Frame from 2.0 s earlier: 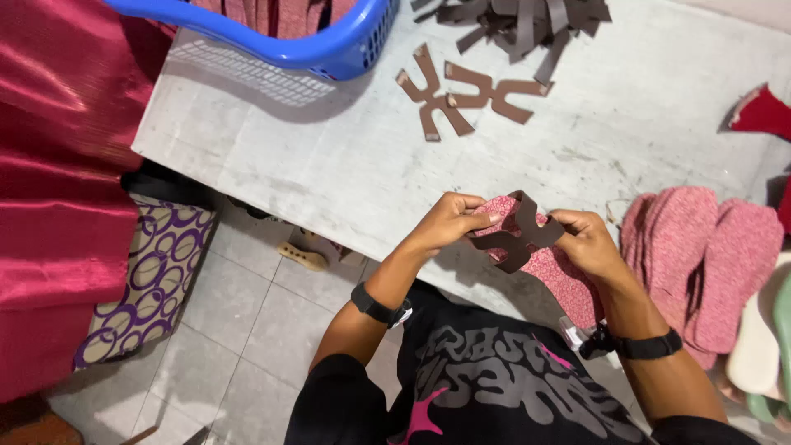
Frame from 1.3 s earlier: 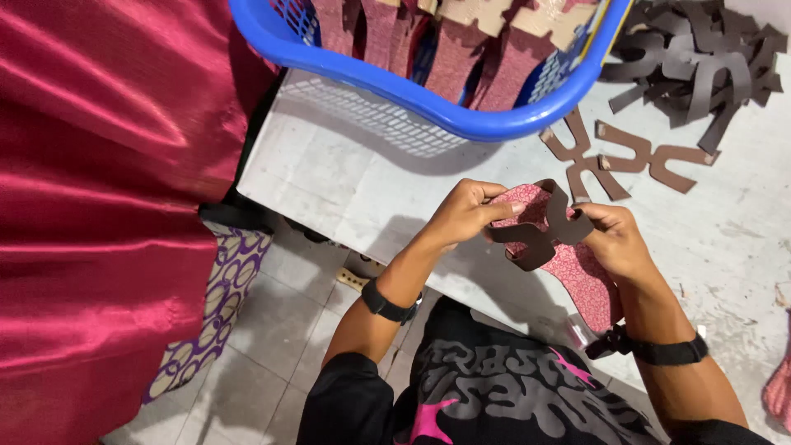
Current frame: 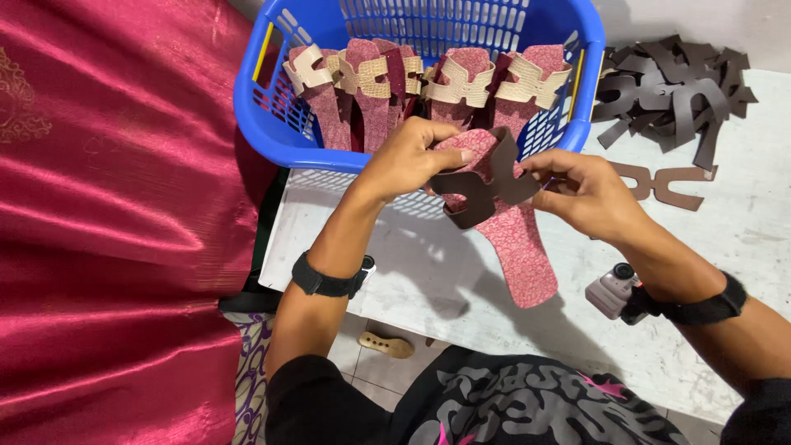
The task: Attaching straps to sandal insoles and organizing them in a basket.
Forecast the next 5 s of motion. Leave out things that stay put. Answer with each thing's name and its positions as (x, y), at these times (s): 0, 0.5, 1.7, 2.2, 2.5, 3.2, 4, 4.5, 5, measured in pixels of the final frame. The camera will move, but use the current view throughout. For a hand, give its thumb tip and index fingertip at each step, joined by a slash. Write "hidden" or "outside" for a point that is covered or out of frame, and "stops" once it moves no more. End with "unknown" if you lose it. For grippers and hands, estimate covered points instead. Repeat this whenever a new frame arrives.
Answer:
pink sandal with dark brown strap: (501, 216) (490, 226) (474, 236) (483, 254) (482, 266) (488, 286) (486, 244) (506, 144) (539, 72)
left hand: (469, 155)/(468, 162) (465, 167)/(459, 177) (475, 183)/(473, 173) (476, 193)/(476, 182) (489, 215)/(487, 204) (507, 224)/(496, 227) (476, 154)/(491, 168) (441, 141)/(457, 128) (391, 146)/(405, 134)
right hand: (526, 198)/(517, 173) (529, 199)/(511, 187) (509, 213)/(488, 189) (537, 200)/(506, 172) (510, 203)/(499, 218) (516, 252)/(506, 250) (532, 212)/(514, 209) (559, 124)/(542, 113) (667, 36)/(648, 33)

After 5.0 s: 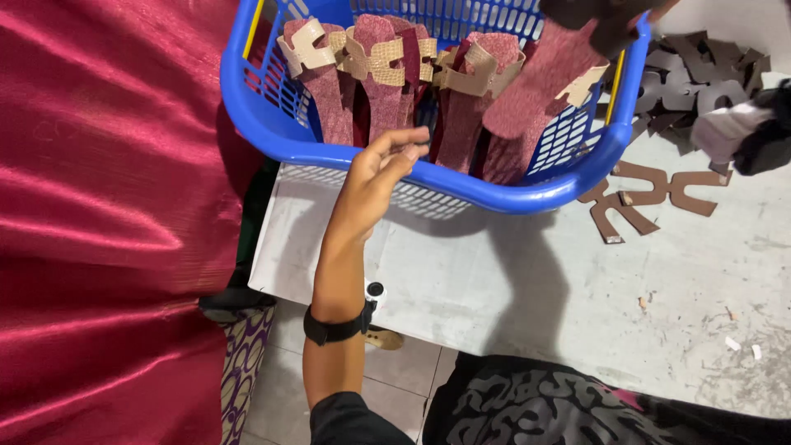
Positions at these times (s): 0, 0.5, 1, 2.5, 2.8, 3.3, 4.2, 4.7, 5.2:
pink sandal with dark brown strap: (556, 56) (511, 104) (523, 106) (529, 102) (532, 98) stops
left hand: (412, 151)/(424, 134) (423, 133)/(435, 128) (479, 105)/(481, 103) (553, 122)/(521, 72) (551, 116)/(518, 72) (553, 112)/(518, 74) (533, 124)/(500, 66) (481, 124)/(470, 97) (453, 255)/(455, 245)
right hand: (705, 21)/(682, 16) (544, 72)/(533, 72) (552, 83)/(545, 81) (559, 94)/(561, 72) (561, 79)/(562, 69) (566, 74)/(566, 54) (589, 67)/(595, 34) (716, 147)/(713, 129) (775, 390)/(774, 378)

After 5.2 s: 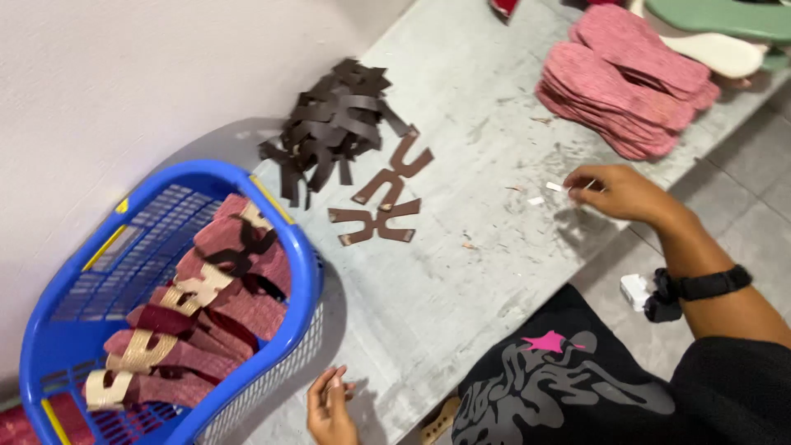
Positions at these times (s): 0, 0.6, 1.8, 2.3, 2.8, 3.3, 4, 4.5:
pink patterned insole: (643, 52) (672, 24) (570, 48) (399, 202) (379, 229) (376, 229) (387, 221) (439, 176)
brown H-shaped strap: hidden hidden hidden hidden hidden (353, 126) (359, 105) (443, 90)
left hand: (336, 380)/(333, 369) (516, 225)/(507, 225) (486, 177)/(481, 170) (403, 202)/(406, 186) (389, 220)/(394, 208) (390, 221)/(396, 210) (395, 215)/(400, 204) (434, 174)/(439, 166)
right hand: (574, 196)/(570, 185) (688, 85)/(689, 70) (604, 94)/(605, 57) (463, 223)/(443, 196) (386, 146)/(382, 145) (360, 141)/(346, 122) (366, 126)/(357, 97) (462, 93)/(446, 88)

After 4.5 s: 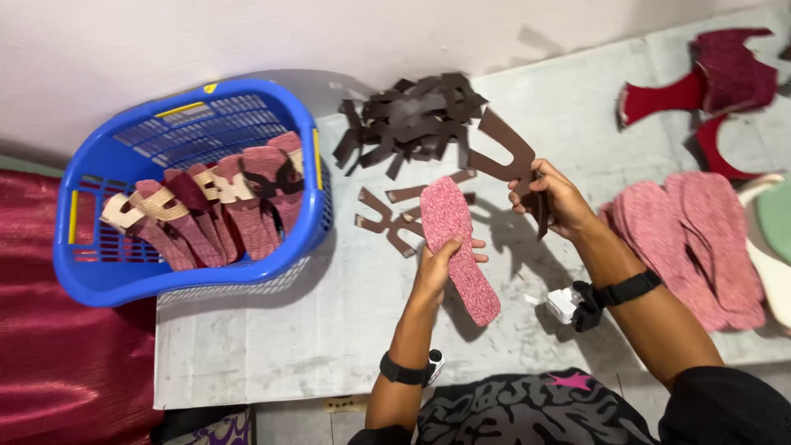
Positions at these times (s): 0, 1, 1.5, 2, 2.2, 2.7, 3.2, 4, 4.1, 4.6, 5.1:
pink patterned insole: (457, 247) (540, 308) (463, 300) (433, 277) (426, 268) (427, 268) (421, 278) (462, 278) (483, 278) (575, 288) (575, 311)
brown H-shaped strap: (519, 171) (630, 226) (539, 179) (479, 129) (467, 123) (476, 118) (476, 118) (476, 118) hidden hidden hidden
brown H-shaped strap: hidden hidden hidden hidden hidden (401, 118) (400, 124) (477, 176) (502, 199) (645, 265) (674, 295)
left hand: (459, 238)/(470, 231) (546, 301)/(553, 292) (464, 289)/(471, 281) (431, 266)/(439, 260) (425, 258)/(432, 251) (418, 253)/(425, 246) (411, 258)/(420, 251) (443, 252)/(461, 236) (450, 249)/(475, 227) (531, 266)/(568, 250) (542, 292)/(563, 274)
right hand: (533, 185)/(524, 170) (651, 234)/(611, 208) (541, 161)/(535, 173) (476, 122)/(501, 104) (453, 142)/(467, 110) (402, 141)/(385, 129) (404, 147)/(396, 135) (491, 183)/(493, 176) (513, 220)/(518, 216) (636, 298)/(641, 289) (651, 334)/(649, 321)

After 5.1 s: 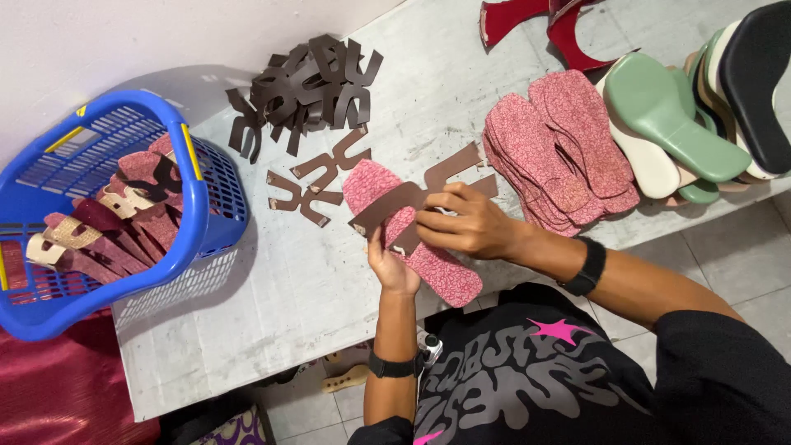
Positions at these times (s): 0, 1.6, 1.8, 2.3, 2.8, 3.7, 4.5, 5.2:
pink patterned insole: (410, 235) (269, 295) (269, 285) (268, 269) (272, 263) (344, 238) (449, 216) (411, 239)
brown H-shaped strap: (423, 198) (306, 105) hidden hidden hidden hidden hidden hidden
brown H-shaped strap: (335, 158) (335, 158) (335, 158) (324, 171) (330, 169) (397, 161) (440, 180) (411, 202)
left hand: (375, 226)/(393, 205) (255, 286)/(271, 274) (256, 277)/(272, 266) (258, 263)/(271, 253) (257, 251)/(276, 241) (329, 222)/(351, 206) (451, 211)/(450, 197) (399, 212)/(413, 210)
right hand: (430, 238)/(421, 226) (299, 82)/(302, 86) (318, 123)/(316, 119) (320, 177)/(304, 162) (325, 176)/(326, 171) (392, 152)/(383, 150) (460, 198)/(450, 180) (451, 174)/(453, 154)

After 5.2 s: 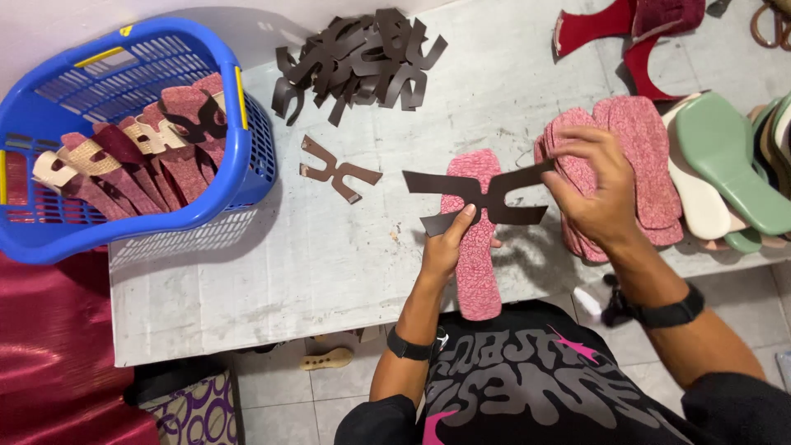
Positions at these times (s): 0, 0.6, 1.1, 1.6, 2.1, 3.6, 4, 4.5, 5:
pink patterned insole: (476, 235) (473, 248) (478, 249) (483, 253) (475, 262) (459, 262) (427, 242) (372, 235) (314, 247)
brown H-shaped strap: (483, 198) (483, 211) (487, 210) (490, 220) (480, 232) (470, 243) (436, 244) (394, 251) (342, 249)
left hand: (470, 206)/(482, 206) (480, 227)/(474, 207) (479, 221)/(482, 211) (466, 231)/(453, 217) (462, 228)/(435, 202) (448, 235)/(448, 221) (417, 221)/(414, 224) (372, 229)/(366, 224) (317, 256)/(307, 247)
right hand: (545, 176)/(553, 157) (497, 200)/(502, 191) (498, 193)/(509, 185) (495, 200)/(490, 189) (479, 209)/(473, 198) (455, 219)/(450, 208) (464, 180)/(466, 168) (405, 213)/(415, 207) (355, 228)/(344, 208)

